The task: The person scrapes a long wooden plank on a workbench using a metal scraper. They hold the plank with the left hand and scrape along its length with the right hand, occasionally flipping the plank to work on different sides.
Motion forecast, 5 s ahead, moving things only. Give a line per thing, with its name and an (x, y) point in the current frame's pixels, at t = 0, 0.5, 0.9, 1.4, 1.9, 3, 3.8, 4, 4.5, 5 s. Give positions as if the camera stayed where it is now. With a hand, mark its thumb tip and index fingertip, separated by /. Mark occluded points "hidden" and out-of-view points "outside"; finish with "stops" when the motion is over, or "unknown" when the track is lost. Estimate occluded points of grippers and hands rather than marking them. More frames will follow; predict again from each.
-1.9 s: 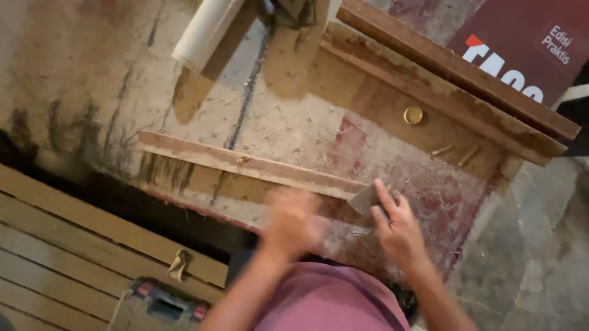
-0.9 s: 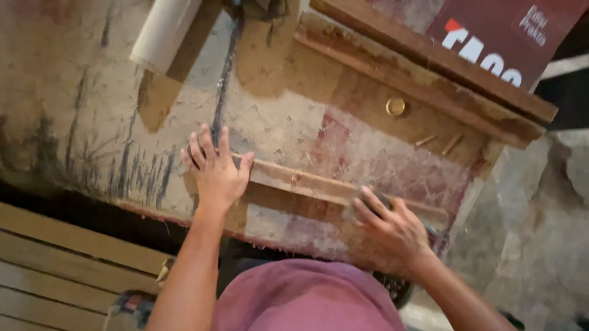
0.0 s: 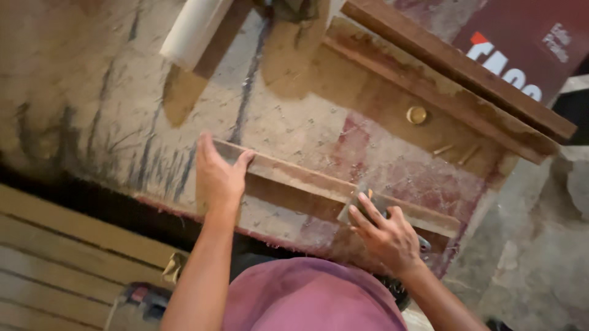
long thin wooden plank: (333, 188) (332, 188) (334, 188) (342, 190) (346, 189) (353, 191) (352, 190) (353, 188) (353, 184) (361, 180)
metal scraper with red and grey handle: (380, 223) (369, 216) (336, 197) (315, 188) (299, 177) (321, 189) (289, 168) (282, 161) (281, 157) (301, 168)
left hand: (251, 153)/(203, 132) (247, 154)/(205, 139) (248, 156)/(207, 139) (228, 153)/(213, 144) (224, 149)/(221, 149) (221, 150)/(240, 156) (201, 155)/(218, 146) (199, 157)/(218, 146) (294, 215)/(290, 212) (359, 196)/(345, 168)
right hand: (356, 226)/(352, 206) (346, 226)/(339, 206) (313, 203)/(306, 184) (298, 195)/(283, 175) (284, 182)/(266, 164) (300, 202)/(292, 181) (269, 179)/(255, 162) (268, 174)/(250, 157) (264, 169)/(252, 146) (265, 173)/(259, 143)

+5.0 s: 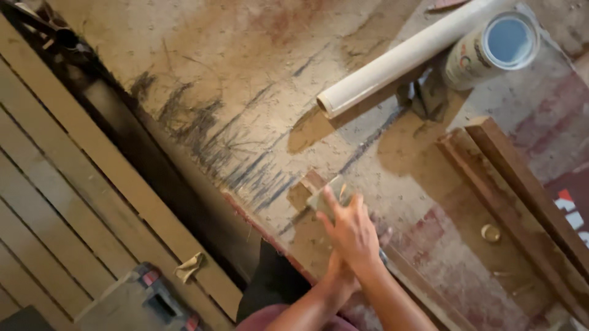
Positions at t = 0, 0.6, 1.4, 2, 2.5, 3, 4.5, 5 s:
metal scraper with red and grey handle: (351, 225) (335, 221) (342, 209) (349, 227) (344, 218) (351, 226) (372, 258) (364, 259)
left hand: (380, 274)/(377, 241) (392, 275)/(383, 233) (349, 224)/(365, 213) (361, 230)/(371, 216) (360, 228)/(370, 219) (361, 245)/(368, 232) (312, 198)/(317, 176) (303, 197)/(318, 176)
right hand: (315, 215)/(323, 186) (301, 208)/(312, 179) (313, 200)/(319, 173) (313, 220)/(322, 192) (311, 212)/(322, 185) (313, 220)/(323, 192) (340, 256)/(347, 224) (328, 251)/(335, 220)

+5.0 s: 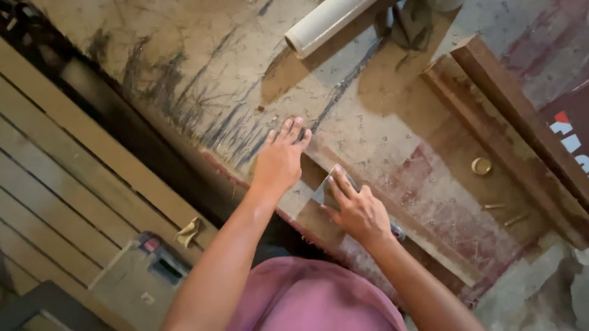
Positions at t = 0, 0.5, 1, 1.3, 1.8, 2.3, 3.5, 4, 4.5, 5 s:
long thin wooden plank: (385, 206) (378, 205) (358, 190) (340, 182) (335, 179) (340, 184) (339, 190) (339, 188) (339, 186) (344, 188)
metal scraper with red and grey handle: (359, 210) (329, 205) (361, 253) (390, 253) (383, 232) (389, 230) (383, 224) (392, 228) (374, 237) (373, 231)
left hand: (294, 155)/(307, 132) (286, 154)/(299, 130) (328, 179)/(346, 166) (322, 166)/(319, 152) (307, 171)/(304, 142) (309, 176)/(307, 149) (304, 180)/(307, 155) (305, 177)/(308, 154) (305, 176)/(307, 152) (307, 174)/(315, 145)
right hand: (323, 205)/(327, 174) (304, 206)/(313, 176) (360, 246)/(352, 246) (382, 253)/(391, 237) (359, 234)/(369, 208) (363, 231)/(369, 204) (355, 223)/(363, 196) (368, 235)/(372, 207) (351, 234)/(370, 205) (364, 213)/(364, 193)

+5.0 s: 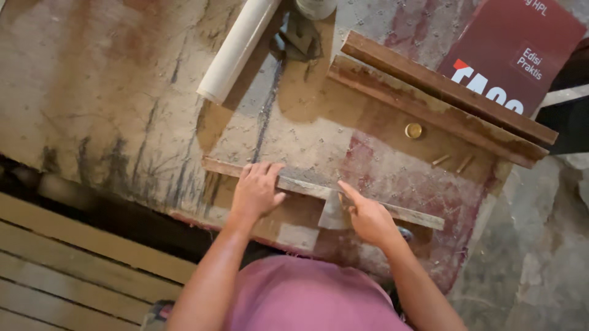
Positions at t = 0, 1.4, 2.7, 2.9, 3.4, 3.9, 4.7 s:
long thin wooden plank: (322, 192) (328, 197) (332, 196) (332, 198) (334, 198) stops
metal scraper with red and grey handle: (364, 221) (338, 206) (344, 209) (335, 206) (343, 210) (342, 214) (327, 205)
left hand: (284, 193)/(281, 165) (276, 196)/(277, 177) (258, 190)/(254, 170) (258, 191)/(257, 170) (261, 190)/(259, 172) (261, 193)/(261, 174) (260, 195)/(260, 176)
right hand: (349, 208)/(343, 189) (310, 192)/(316, 183) (309, 191)/(316, 185) (302, 190)/(309, 184) (308, 190)/(316, 185) (309, 193)/(317, 188) (293, 188)/(300, 185)

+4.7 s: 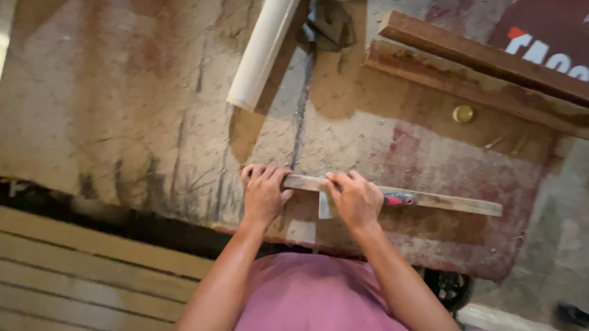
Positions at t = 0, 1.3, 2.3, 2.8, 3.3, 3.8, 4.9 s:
long thin wooden plank: (372, 192) (371, 191) (363, 190) (369, 189) (371, 188) (368, 185) (369, 178)
metal scraper with red and grey handle: (364, 198) (388, 208) (399, 204) (367, 198) (368, 201) (368, 198) (376, 181)
left hand: (292, 193)/(289, 174) (292, 190)/(290, 173) (263, 189)/(256, 166) (260, 187)/(258, 169) (287, 193)/(268, 159) (275, 162)/(241, 151) (282, 159)/(247, 158)
right hand: (326, 184)/(333, 179) (345, 191)/(356, 189) (354, 185)/(362, 180) (329, 179)/(336, 177) (361, 203)/(341, 182) (372, 220)/(371, 198) (372, 196)/(351, 180)

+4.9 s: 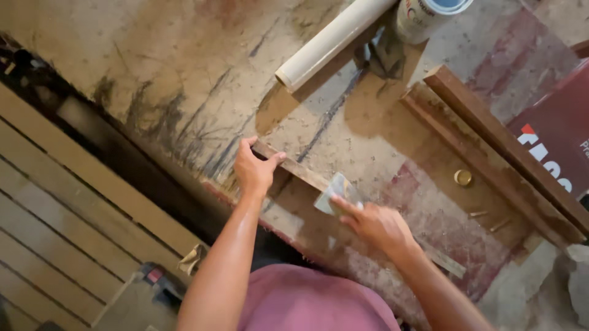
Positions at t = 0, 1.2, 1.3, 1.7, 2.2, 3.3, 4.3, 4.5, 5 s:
metal scraper with red and grey handle: (360, 210) (352, 211) (337, 203) (345, 207) (363, 217) (340, 205) (330, 196) (340, 207) (329, 200)
left hand: (284, 154)/(253, 139) (282, 160)/(253, 140) (283, 161)/(254, 140) (280, 161)/(253, 142) (283, 161)/(256, 142) (271, 154)/(258, 153) (270, 154)/(258, 153) (272, 154)/(260, 153) (269, 153)/(263, 153)
right hand: (351, 221)/(338, 199) (331, 222)/(328, 195) (330, 220)/(326, 193) (333, 222)/(330, 196) (336, 223)/(332, 195) (321, 214)/(320, 187) (313, 204)/(314, 179) (314, 212)/(314, 183) (312, 206)/(313, 180)

